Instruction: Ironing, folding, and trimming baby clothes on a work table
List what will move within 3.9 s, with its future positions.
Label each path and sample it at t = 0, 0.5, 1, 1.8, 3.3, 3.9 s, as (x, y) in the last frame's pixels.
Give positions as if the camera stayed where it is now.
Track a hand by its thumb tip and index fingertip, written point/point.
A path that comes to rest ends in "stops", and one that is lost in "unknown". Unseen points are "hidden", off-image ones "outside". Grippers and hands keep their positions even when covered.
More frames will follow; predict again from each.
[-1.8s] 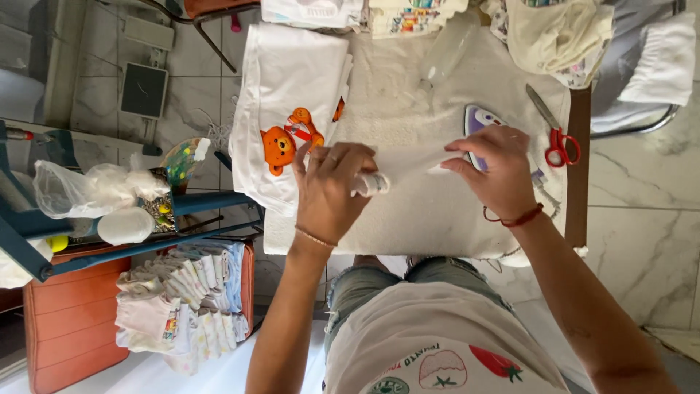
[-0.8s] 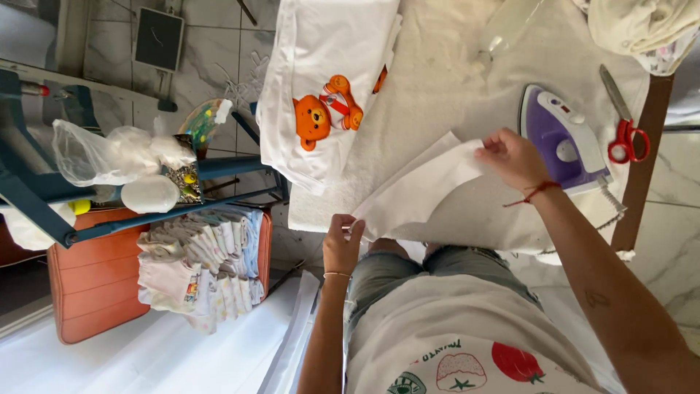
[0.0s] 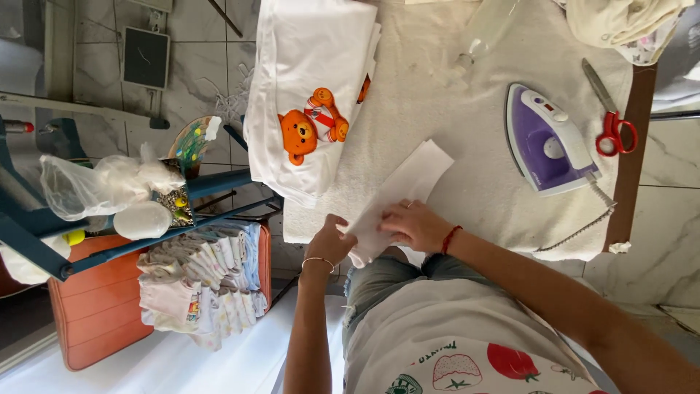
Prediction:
small white baby garment: (400, 197) (409, 186) (417, 177) (429, 21) hidden hidden
cream long-sleeved onesie with round bear print: (621, 19) (621, 19) (621, 19) (621, 19) (537, 211) (496, 333)
left hand: (356, 237)/(348, 226) (413, 159)/(404, 150) (421, 194)/(415, 178) (367, 144)/(316, 98) (534, 174)/(547, 155) (408, 329)/(386, 266)
right hand: (385, 237)/(382, 227) (423, 200)/(419, 199) (429, 184)/(437, 187) (455, 31)/outside (543, 276)/(546, 287) (570, 334)/(570, 262)

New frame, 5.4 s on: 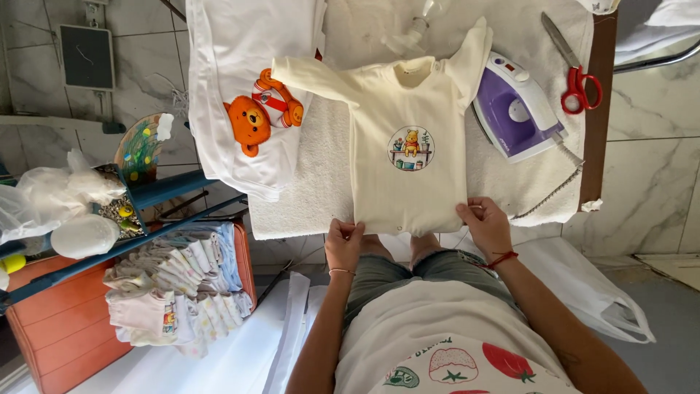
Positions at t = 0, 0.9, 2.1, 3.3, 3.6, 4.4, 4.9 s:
cream long-sleeved onesie with round bear print: (409, 148) (402, 158) (395, 161) (388, 173) (392, 167) (404, 159) (405, 147)
purple and white iron: (516, 109) (524, 163) (420, 125) (413, 130) (414, 131) (417, 128) (414, 195)
left hand: (364, 226)/(354, 232) (356, 218)/(351, 226) (363, 236)/(359, 241) (354, 246)/(349, 258) (357, 244)/(344, 248) (354, 234)/(351, 238) (346, 239)/(346, 242)
right hand: (459, 205)/(466, 203) (507, 156)/(523, 127) (394, 137)/(394, 108) (389, 139)/(389, 112) (390, 140)/(389, 113) (398, 137)/(397, 106) (396, 198)/(405, 168)

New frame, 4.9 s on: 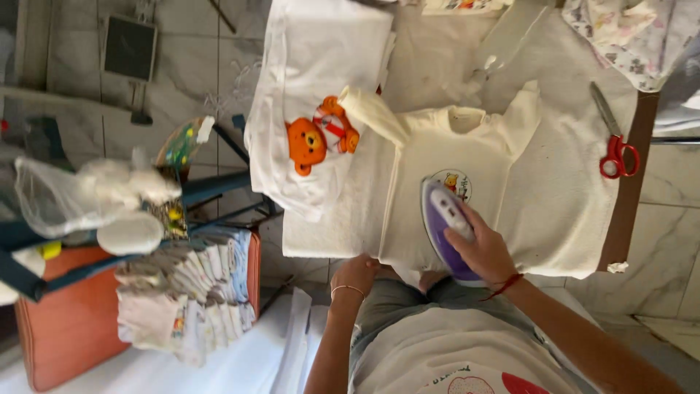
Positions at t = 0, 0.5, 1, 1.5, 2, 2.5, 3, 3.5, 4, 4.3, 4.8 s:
cream long-sleeved onesie with round bear print: (448, 184) (460, 180) (460, 180) (460, 180) (460, 180) (429, 207) (384, 215) stops
purple and white iron: (451, 230) (429, 194) (436, 231) (486, 179) (569, 226) (585, 203) stops
left hand: (378, 264)/(376, 267) (371, 198)/(371, 198) (368, 207)/(370, 207) (368, 207)/(370, 209) (402, 185)/(396, 180) (370, 214)/(362, 207) (426, 218)/(423, 201) (424, 224)/(428, 189) (419, 230)/(435, 190) (419, 233)/(440, 191) (475, 246)/(503, 197)
right hand: (442, 233)/(451, 205) (426, 178)/(439, 157) (439, 228)/(449, 197) (510, 166)/(523, 151) (597, 217)/(608, 199) (487, 148)/(532, 131) (480, 159)/(485, 152) (508, 180)/(511, 179) (492, 210)/(496, 208) (495, 218)/(504, 200) (543, 217)/(555, 197)

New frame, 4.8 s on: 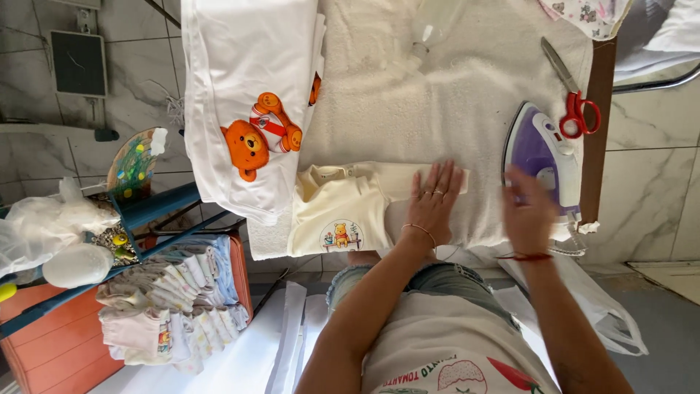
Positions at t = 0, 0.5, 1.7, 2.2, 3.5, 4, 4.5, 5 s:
cream long-sleeved onesie with round bear print: (343, 210) (343, 210) (343, 210) (345, 219) (404, 206) (408, 204) (404, 200) (401, 199)
purple and white iron: (542, 162) (491, 191) (425, 144) (546, 199) stops
red-handled scissors: (573, 95) (573, 95) (573, 95) (573, 95) (577, 96) (612, 108) (435, 208) (430, 196)
left hand: (439, 225)/(459, 172) (401, 218)/(414, 210) (310, 211)/(303, 194) (300, 226)/(301, 215) (354, 192)/(341, 204) (394, 152)/(396, 150) (396, 141)/(394, 145) (401, 142)/(394, 144)
right hand: (499, 189)/(509, 167) (490, 191)/(500, 158) (416, 140)/(434, 114) (555, 202)/(571, 176) (577, 128)/(589, 103) (586, 138)/(607, 130) (434, 216)/(427, 225) (436, 191)/(434, 224)

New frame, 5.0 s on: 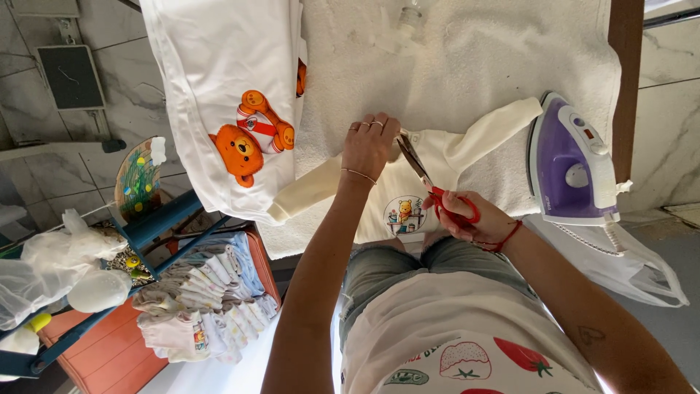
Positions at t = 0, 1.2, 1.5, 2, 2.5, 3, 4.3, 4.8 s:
cream long-sleeved onesie with round bear print: (405, 188) (404, 190) (402, 191) (404, 188) (403, 201) stops
red-handled scissors: (433, 189) (439, 173) (433, 160) (469, 133) (469, 170) (446, 174) (447, 245) (444, 243)
left hand: (398, 126)/(391, 129) (382, 128)/(379, 127) (380, 128)/(377, 128) (386, 135)/(375, 123) (393, 201)/(391, 201) (389, 198)/(383, 200) (397, 201)/(392, 200) (396, 203)/(394, 205)
right hand: (440, 181)/(441, 216) (437, 197)/(453, 190) (441, 182)/(455, 175) (458, 163)/(478, 142) (466, 184)/(476, 171) (432, 191)/(446, 176) (450, 252)/(447, 260) (448, 255)/(440, 255)

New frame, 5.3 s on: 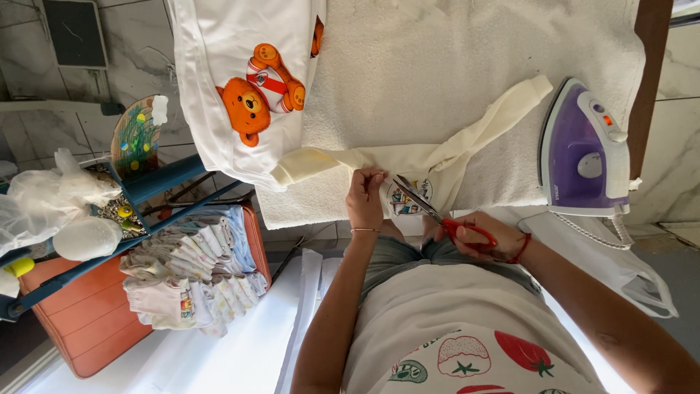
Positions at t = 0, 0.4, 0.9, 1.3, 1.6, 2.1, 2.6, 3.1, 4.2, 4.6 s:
red-handled scissors: (443, 220) (438, 216) (506, 164) (455, 222) (447, 211) (515, 163) (552, 8) (547, 12) stops
left hand: (378, 174)/(378, 177) (378, 183)/(377, 185) (352, 216)/(350, 213) (393, 177)/(381, 180) (393, 179)/(380, 185) (326, 199)/(338, 188) (376, 179)/(394, 160) (359, 168)/(362, 167) (361, 166)/(365, 159) (389, 163)/(384, 145)
right hand: (451, 226)/(445, 245) (443, 228)/(441, 240) (485, 196)/(494, 192) (463, 236)/(456, 239) (454, 221)/(445, 228) (492, 182)/(499, 173) (547, 48)/(561, 24) (429, 171)/(421, 155) (427, 175)/(421, 160) (431, 179)/(427, 167)

